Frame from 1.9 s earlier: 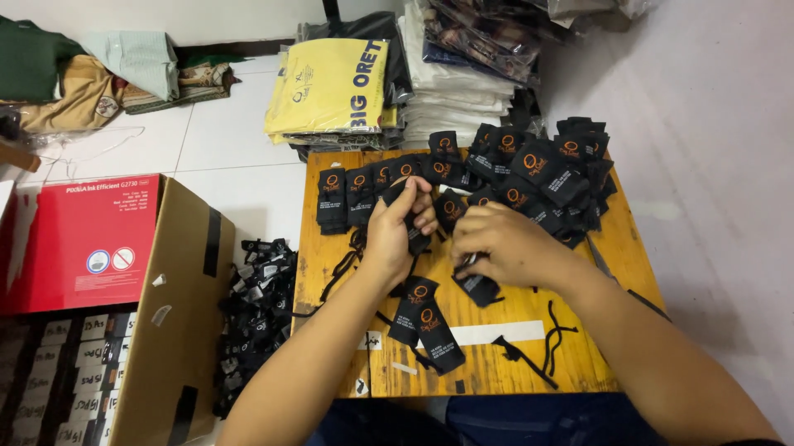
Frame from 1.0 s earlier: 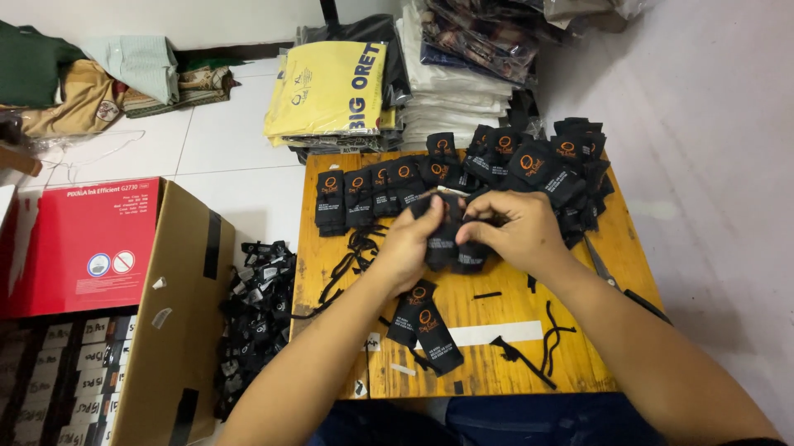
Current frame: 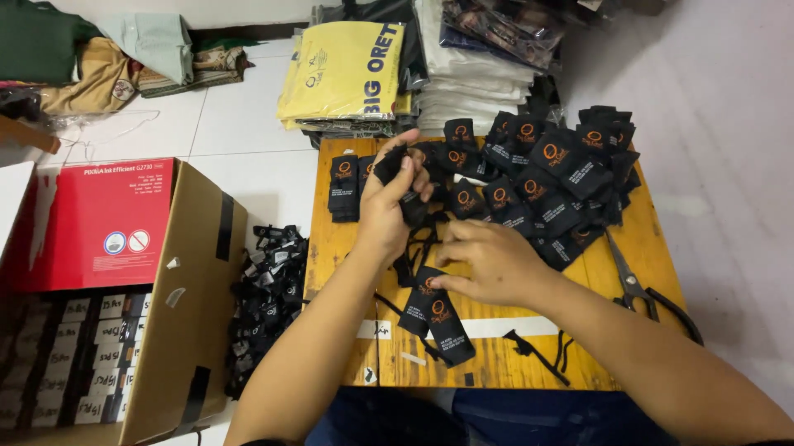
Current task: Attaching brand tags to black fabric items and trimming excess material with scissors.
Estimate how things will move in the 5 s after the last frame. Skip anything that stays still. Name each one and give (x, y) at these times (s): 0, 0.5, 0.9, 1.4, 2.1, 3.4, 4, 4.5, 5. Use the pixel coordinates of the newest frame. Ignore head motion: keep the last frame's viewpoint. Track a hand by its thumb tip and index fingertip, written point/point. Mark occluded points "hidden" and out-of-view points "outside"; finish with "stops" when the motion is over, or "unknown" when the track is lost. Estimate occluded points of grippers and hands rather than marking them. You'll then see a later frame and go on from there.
stack of black brand tags: (402, 186) (437, 224) (450, 213) (411, 192) (450, 224) (455, 207) (464, 198) (479, 208) (465, 252)
black tag with orange logo: (422, 300) (446, 230) (468, 219) hidden hidden hidden hidden hidden hidden
black tag with orange logo: (447, 328) (447, 328) (447, 328) (467, 312) hidden hidden hidden hidden hidden
left hand: (410, 156)/(417, 133) (449, 180)/(481, 181) (468, 211)/(477, 185) (419, 164)/(430, 150) (469, 196)/(480, 190) (401, 172)/(440, 183) (453, 204)/(451, 156) (467, 202)/(464, 157) (445, 262)/(448, 242)
right hand: (435, 281)/(444, 264) (468, 217)/(469, 213) (481, 196)/(491, 191) (453, 291)/(446, 292) (459, 266)/(467, 168) (462, 211)/(464, 199) (469, 210)/(470, 186) (476, 213)/(471, 194) (471, 262)/(457, 245)

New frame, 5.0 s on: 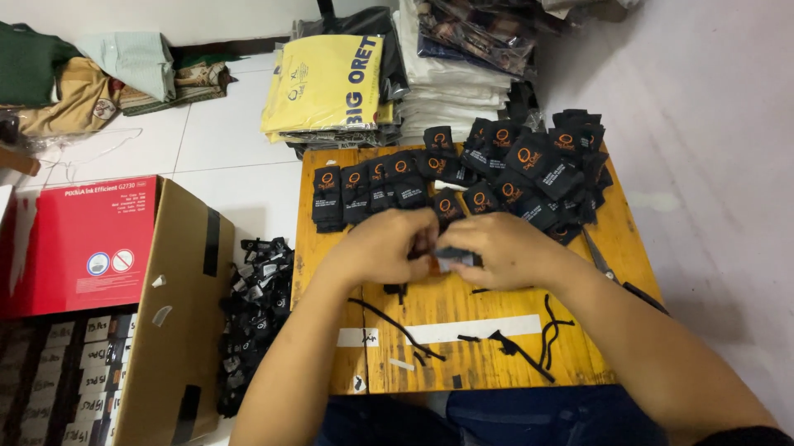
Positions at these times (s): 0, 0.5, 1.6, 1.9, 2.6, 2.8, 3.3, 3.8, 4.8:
stack of black brand tags: (449, 256) (447, 265) (452, 273) (453, 274) (454, 275) (453, 276) (454, 276) (455, 277) outside
left hand: (430, 267)/(432, 247) (436, 286)/(434, 263) (433, 288)/(433, 281) (433, 289)/(433, 280) (435, 289)/(433, 280) (435, 289)/(433, 280) (437, 295)/(418, 282) (438, 292)/(440, 283) outside
right hand: (455, 266)/(441, 250) (463, 274)/(446, 261) (491, 185)/(477, 185) (499, 195)/(498, 190) (520, 245)/(518, 226) (508, 222)/(512, 218) (568, 266)/(508, 182) (560, 245)/(506, 190) outside

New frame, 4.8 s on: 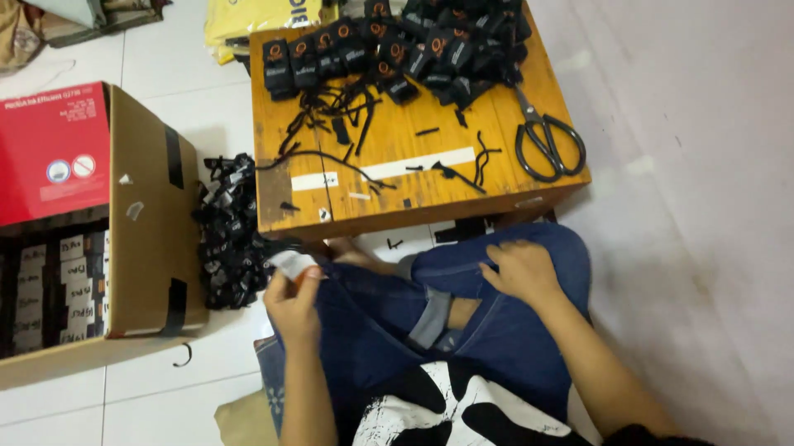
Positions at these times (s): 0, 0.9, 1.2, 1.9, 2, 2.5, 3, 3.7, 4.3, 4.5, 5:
stack of black brand tags: (290, 263) (341, 261) (347, 255) (363, 258) (374, 263) (412, 272) (403, 264) (423, 277) (421, 265) (397, 256) (356, 244)
black tag with orange logo: hidden hidden hidden hidden (418, 247) (432, 266) hidden hidden hidden hidden hidden
left hand: (317, 270)/(308, 264) (353, 268)/(342, 289) (357, 262)/(345, 284) (370, 270)/(355, 284) (383, 273)/(366, 287) (413, 276)/(414, 274) (393, 257)/(426, 251) (447, 283)/(440, 297) (426, 276)/(426, 270) (398, 267)/(401, 261) (352, 251)/(360, 245)
right hand: (482, 265)/(495, 260) (408, 224)/(420, 216) (411, 219)/(414, 211) (425, 218)/(434, 204) (415, 264)/(404, 239) (425, 275)/(423, 264) (421, 273)/(410, 270) (430, 309)/(409, 249) (426, 257)/(416, 230) (402, 234)/(401, 203) (372, 177)/(371, 176)

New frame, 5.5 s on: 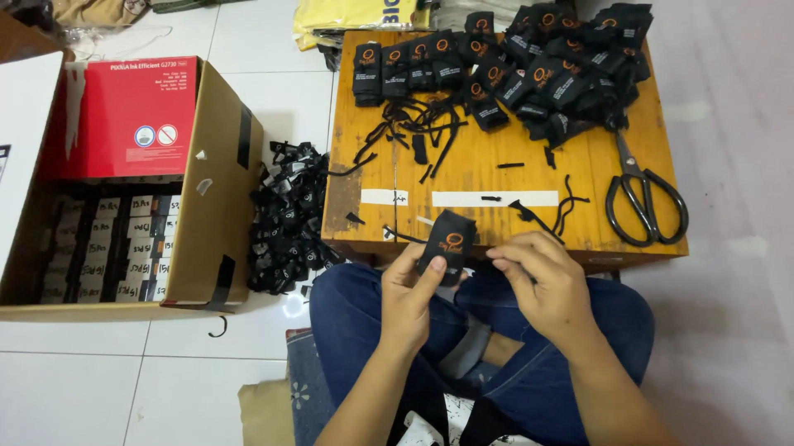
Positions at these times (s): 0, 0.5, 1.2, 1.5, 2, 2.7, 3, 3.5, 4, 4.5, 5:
stack of black brand tags: (448, 247) (475, 250) (469, 225) (472, 227) (472, 230) (478, 232) (476, 234) (477, 231) (474, 228) (473, 232) (481, 228)
long black fabric string: (478, 256) (507, 250) (440, 227) (439, 222) (457, 222) (469, 224) (465, 223) (469, 223) (464, 228) (470, 225) (475, 227)
left hand: (447, 258)/(449, 252) (472, 260)/(475, 253) (476, 243)/(467, 212) (478, 245)/(458, 209) (452, 228)/(425, 181) (473, 232)/(473, 230) (467, 228)/(465, 226) (470, 230)/(471, 222) (459, 219)/(464, 222) (465, 225)/(465, 224) (451, 241)/(467, 232)
right hand: (498, 254)/(488, 253) (519, 243)/(530, 227) (477, 227)/(473, 226) (473, 219)/(470, 223) (479, 209)/(475, 211) (475, 219)/(471, 217) (475, 225)/(470, 207) (485, 218)/(472, 219) (469, 234)/(477, 224) (483, 215)/(479, 221) (504, 219)/(492, 219)

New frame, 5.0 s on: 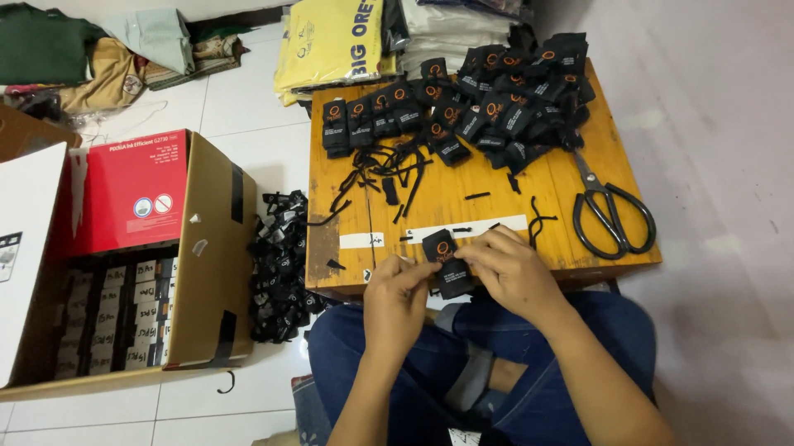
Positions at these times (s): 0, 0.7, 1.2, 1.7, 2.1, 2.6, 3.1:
long black fabric string: (445, 261) (430, 266) (444, 268) (445, 265) (444, 268) (444, 265) (451, 260)
left hand: (423, 279)/(436, 269) (423, 264)/(429, 277) (447, 268)/(447, 259) (442, 269)/(448, 262) (443, 271)/(444, 272) (439, 269)/(443, 268) (447, 266)/(446, 263)
right hand: (468, 253)/(456, 254) (474, 254)/(448, 265) (449, 269)/(442, 264) (453, 260)/(442, 253) (450, 269)/(446, 264) (454, 261)/(442, 261) (456, 260)/(450, 261)

